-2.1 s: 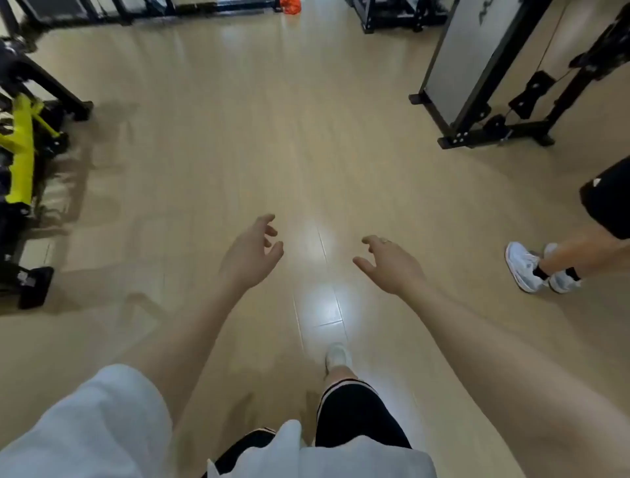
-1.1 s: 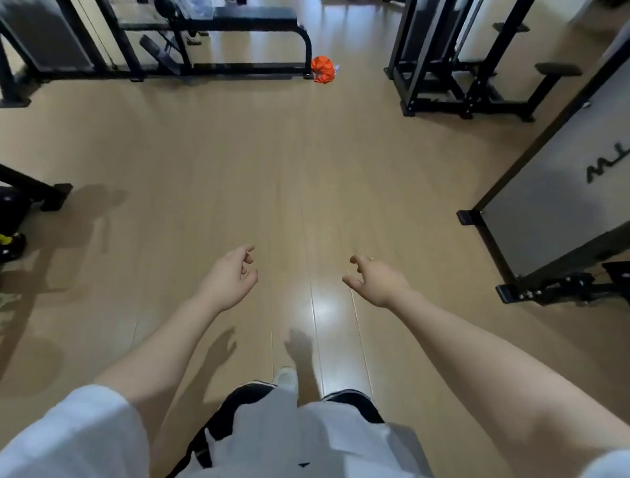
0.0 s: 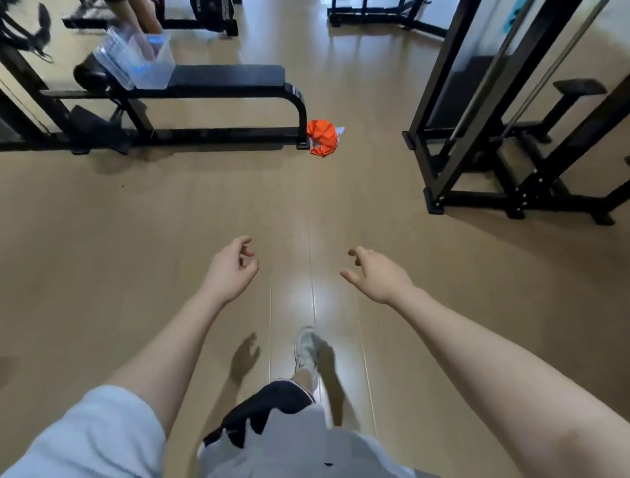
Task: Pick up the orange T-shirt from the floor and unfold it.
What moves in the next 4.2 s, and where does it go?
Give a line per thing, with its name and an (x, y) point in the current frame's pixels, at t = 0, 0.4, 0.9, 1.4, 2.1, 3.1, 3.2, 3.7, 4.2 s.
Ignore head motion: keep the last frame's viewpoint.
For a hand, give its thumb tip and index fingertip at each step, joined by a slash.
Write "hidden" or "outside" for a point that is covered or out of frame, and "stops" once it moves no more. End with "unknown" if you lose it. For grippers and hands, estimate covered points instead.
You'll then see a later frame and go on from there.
orange sleeveless T-shirt: (322, 137) (322, 137) (322, 137) (322, 137) (321, 133) (343, 20) (341, 13) (325, 4) (301, 8)
left hand: (254, 261)/(249, 240) (315, 109)/(314, 100) (328, 40)/(327, 38) (323, 52)/(323, 53) (315, 123)/(315, 124) outside outside outside outside
right hand: (342, 269)/(350, 251) (366, 123)/(373, 123) (365, 50)/(364, 53) (341, 62)/(342, 66) (323, 132)/(324, 135) outside outside outside outside

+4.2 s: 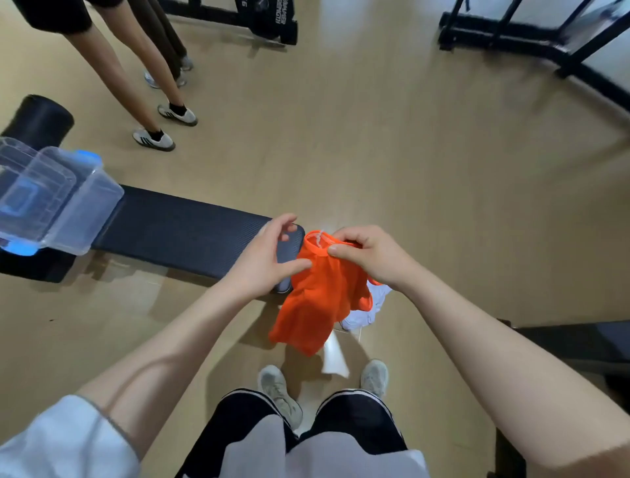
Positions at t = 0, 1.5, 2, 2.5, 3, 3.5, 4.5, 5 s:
orange sleeveless T-shirt: (320, 291) (352, 297) (321, 316) (256, 330) (258, 363) (274, 321) (311, 244) (235, 226)
left hand: (311, 262)/(300, 219) (369, 270)/(363, 278) (323, 283)/(337, 283) (226, 308)/(241, 307) (196, 344)/(197, 351) (257, 295)/(260, 286) (268, 213)/(275, 204) (134, 224)/(149, 213)
right hand: (328, 247)/(324, 250) (374, 262)/(381, 255) (355, 323)/(361, 347) (265, 383)/(273, 355) (316, 332)/(315, 325) (282, 286)/(276, 275) (320, 178)/(320, 181) (210, 142)/(214, 142)

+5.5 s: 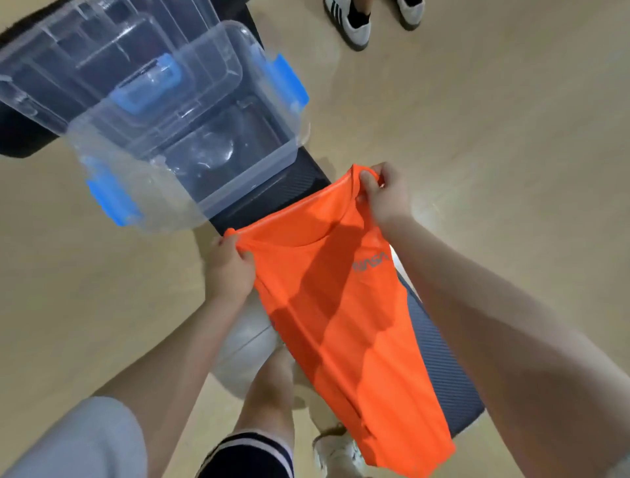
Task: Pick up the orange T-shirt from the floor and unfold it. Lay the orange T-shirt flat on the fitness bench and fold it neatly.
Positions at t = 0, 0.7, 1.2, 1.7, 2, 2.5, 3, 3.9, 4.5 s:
orange sleeveless T-shirt: (345, 315) (355, 322) (361, 319) (371, 320) (353, 326) (382, 310) (368, 306) (416, 351) (366, 336)
left hand: (237, 249)/(234, 233) (412, 281)/(401, 279) (413, 286)/(396, 280) (414, 260)/(421, 264) (400, 304)/(407, 300) (413, 349)/(397, 343) (398, 332)/(397, 331) (452, 296)/(462, 278) (297, 264)/(287, 239)
right hand: (363, 174)/(365, 181) (416, 309)/(410, 306) (389, 301)/(391, 295) (429, 358)/(426, 361) (426, 377)/(423, 375) (448, 428)/(447, 425) (411, 387)/(419, 388) (537, 396)/(541, 381) (363, 285)/(364, 269)

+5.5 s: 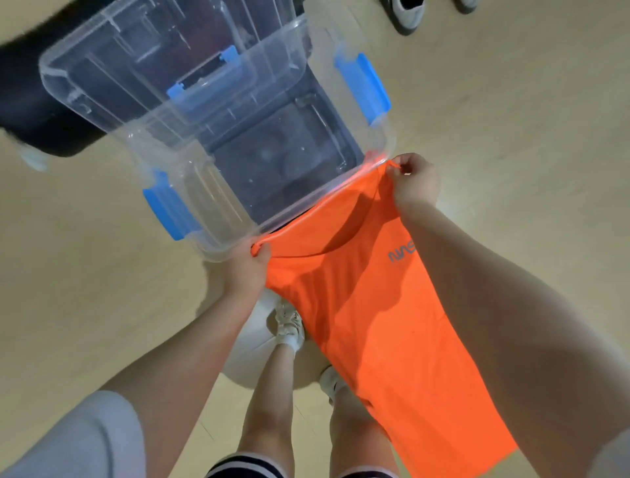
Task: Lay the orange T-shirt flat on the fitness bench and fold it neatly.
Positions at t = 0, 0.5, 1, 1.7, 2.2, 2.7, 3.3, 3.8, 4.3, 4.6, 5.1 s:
orange sleeveless T-shirt: (384, 320) (381, 289) (386, 329) (387, 339) (412, 334) (414, 341) (433, 372) (423, 365) (412, 345) (402, 325) (389, 341)
left hand: (264, 242)/(264, 243) (312, 279)/(303, 275) (322, 352)/(329, 348) (335, 368)/(337, 356) (382, 336)/(381, 329) (410, 441)/(413, 425) (419, 432)/(409, 420) (415, 463)/(412, 441) (354, 447)/(362, 429) (332, 364)/(331, 348) (321, 348)/(328, 343)
right hand: (391, 169)/(389, 164) (383, 314)/(377, 301) (345, 382)/(358, 350) (376, 416)/(367, 410) (472, 449)/(477, 447) (432, 469)/(447, 471) outside outside outside (390, 427)/(385, 429) (387, 438)/(385, 438)

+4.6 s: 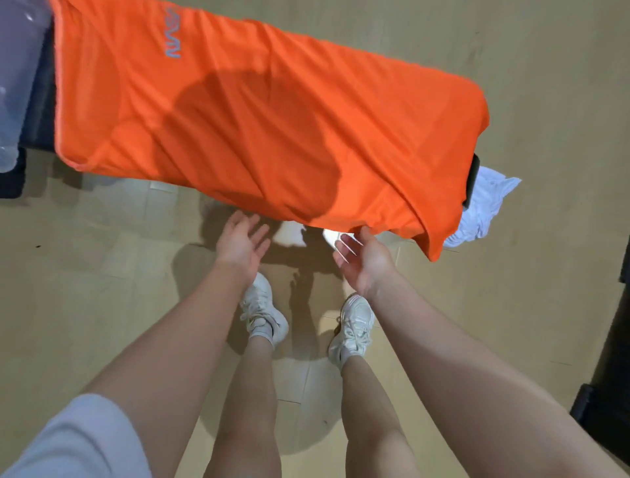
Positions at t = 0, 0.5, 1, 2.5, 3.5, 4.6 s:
orange sleeveless T-shirt: (276, 123) (266, 142) (231, 102) (301, 90) (272, 107) (245, 93)
left hand: (247, 219)/(247, 213) (224, 215)/(236, 210) (166, 158)/(157, 162) (397, 154)/(381, 158) (115, 177)/(112, 185) (118, 160)/(133, 166)
right hand: (356, 227)/(347, 229) (365, 240)/(360, 240) (382, 203)/(416, 213) (472, 183)/(469, 191) (215, 154)/(208, 138) (224, 179)/(240, 172)

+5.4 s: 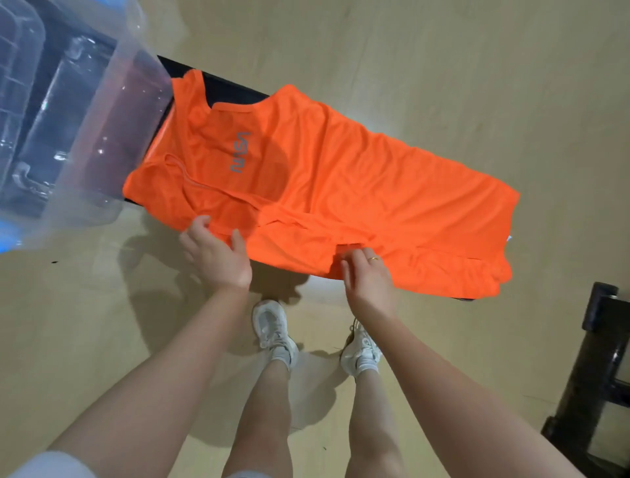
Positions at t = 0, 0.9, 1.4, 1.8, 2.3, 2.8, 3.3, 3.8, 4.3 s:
orange sleeveless T-shirt: (325, 197) (362, 200) (376, 207) (346, 202) (351, 183) (364, 187) (352, 191) (383, 194) (381, 198)
left hand: (233, 233)/(209, 221) (418, 250)/(407, 243) (360, 179)/(356, 163) (351, 102)/(347, 108) (349, 102)/(346, 96) (360, 131)/(355, 120) (438, 197)/(428, 193) (471, 204)/(469, 204) (476, 226)/(481, 221)
right hand: (344, 261)/(345, 262) (512, 284)/(511, 298) (445, 183)/(437, 179) (400, 135)/(390, 136) (420, 131)/(422, 134) (476, 203)/(473, 189) (511, 189)/(508, 174) (534, 194)/(530, 190) (507, 189)/(505, 201)

